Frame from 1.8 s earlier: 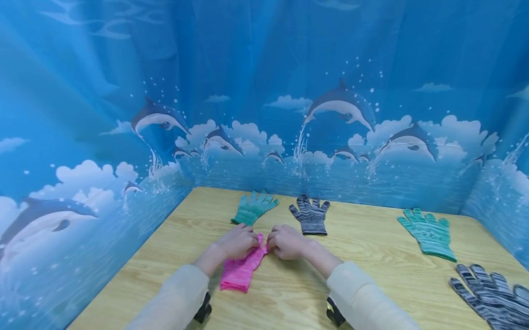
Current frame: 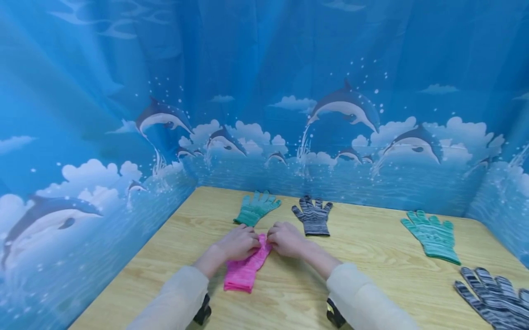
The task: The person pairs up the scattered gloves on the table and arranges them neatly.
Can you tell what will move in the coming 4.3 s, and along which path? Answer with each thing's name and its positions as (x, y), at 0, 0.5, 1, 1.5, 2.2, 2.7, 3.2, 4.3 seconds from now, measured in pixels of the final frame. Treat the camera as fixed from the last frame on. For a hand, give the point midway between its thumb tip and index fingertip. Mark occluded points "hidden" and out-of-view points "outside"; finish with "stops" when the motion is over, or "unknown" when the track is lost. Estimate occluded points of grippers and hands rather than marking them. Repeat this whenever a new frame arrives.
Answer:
pink knit gloves: (246, 267) (246, 266) (246, 265) (248, 257) (246, 264) (248, 265) (248, 265) (249, 256)
left hand: (259, 250) (258, 251) (252, 256) (252, 277) (246, 257) (247, 260) (247, 263) (246, 291)
right hand: (267, 244) (270, 251) (261, 255) (257, 261) (256, 257) (256, 258) (259, 256) (265, 254)

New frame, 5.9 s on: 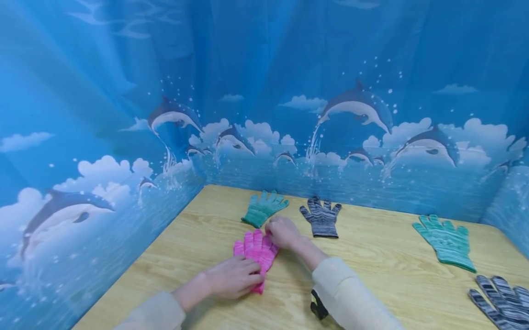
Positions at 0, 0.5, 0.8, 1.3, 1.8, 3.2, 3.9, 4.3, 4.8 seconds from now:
left hand: (259, 287) (259, 286) (259, 286) (259, 286) (258, 286) (251, 237) (245, 234) (248, 237) (249, 247)
right hand: (267, 235) (266, 236) (265, 242) (268, 242) (269, 241) (261, 249) stops

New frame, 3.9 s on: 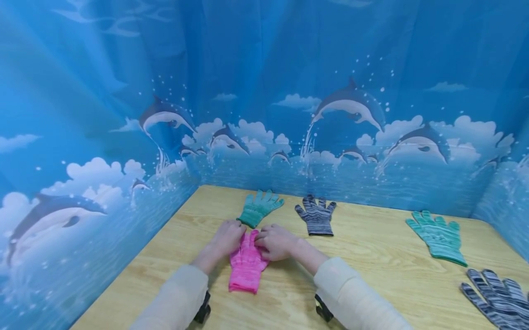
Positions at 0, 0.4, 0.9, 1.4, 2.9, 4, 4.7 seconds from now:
left hand: (240, 234) (243, 237) (245, 247) (243, 248) (244, 250) (251, 249) (250, 250)
right hand: (256, 250) (256, 250) (257, 250) (255, 250) (253, 240) (254, 244) (254, 239)

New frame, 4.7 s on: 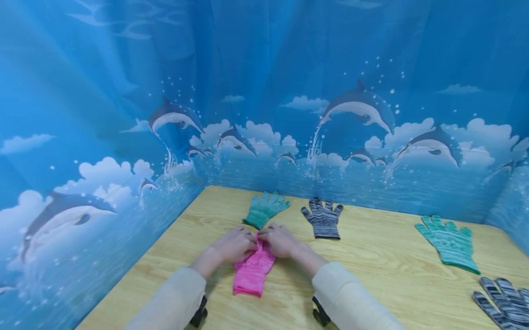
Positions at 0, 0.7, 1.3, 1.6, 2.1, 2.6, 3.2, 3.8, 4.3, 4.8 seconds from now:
left hand: (256, 252) (257, 255) (259, 259) (259, 260) (259, 260) (260, 260) (254, 257) (238, 258) (236, 261) (241, 261)
right hand: (260, 240) (267, 241) (268, 238) (268, 239) (267, 237) (267, 243) (267, 244) (255, 256) (252, 264) (252, 263)

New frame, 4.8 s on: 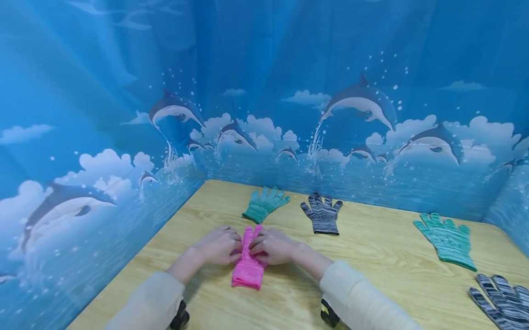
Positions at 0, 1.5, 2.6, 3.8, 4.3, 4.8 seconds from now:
pink knit gloves: (249, 261) (272, 255) (276, 252) stops
left hand: (240, 255) (249, 274) (260, 273) stops
right hand: (251, 258) (277, 250) (373, 216) (448, 251) stops

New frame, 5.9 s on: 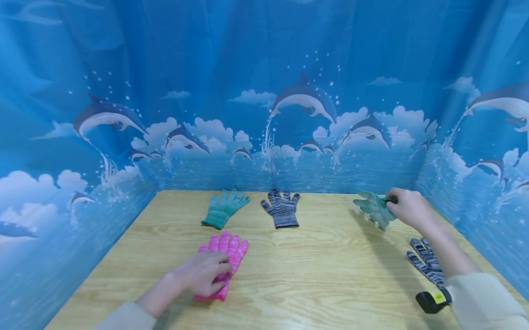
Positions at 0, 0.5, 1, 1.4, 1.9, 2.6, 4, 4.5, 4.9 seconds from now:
green knit glove: (376, 208) (350, 213) (335, 224) (328, 238) (320, 243) (323, 248) (292, 254) (289, 261) (290, 263)
green knit glove: (223, 208) (223, 208) (223, 208) (223, 208) (225, 208) (223, 208) (224, 198) (228, 194) (241, 196)
left hand: (225, 282) (226, 279) (221, 249) (210, 229) (208, 227) (207, 230) (207, 192) (211, 188) (226, 191)
right hand: (386, 201) (362, 205) (347, 218) (340, 232) (332, 243) (334, 247) (288, 274) (283, 296) (289, 305)

